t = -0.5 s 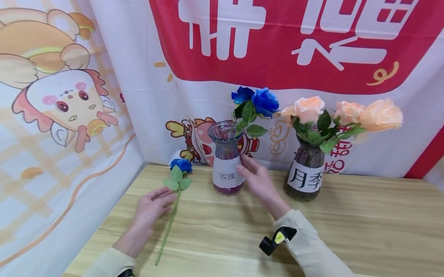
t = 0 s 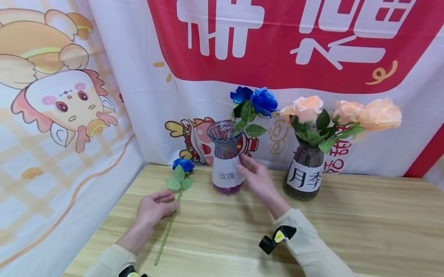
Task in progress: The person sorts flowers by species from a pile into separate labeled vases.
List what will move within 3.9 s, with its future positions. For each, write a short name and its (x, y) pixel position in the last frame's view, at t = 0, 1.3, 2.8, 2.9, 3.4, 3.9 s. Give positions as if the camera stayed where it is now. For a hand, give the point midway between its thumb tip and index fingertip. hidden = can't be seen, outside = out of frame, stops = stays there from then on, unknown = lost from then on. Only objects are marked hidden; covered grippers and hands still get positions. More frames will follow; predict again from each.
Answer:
blue rose with green stem: (181, 189) (167, 155) (159, 113) (159, 111) (176, 102) (183, 103)
left hand: (173, 198) (177, 162) (177, 116) (179, 116) (196, 117) (201, 121)

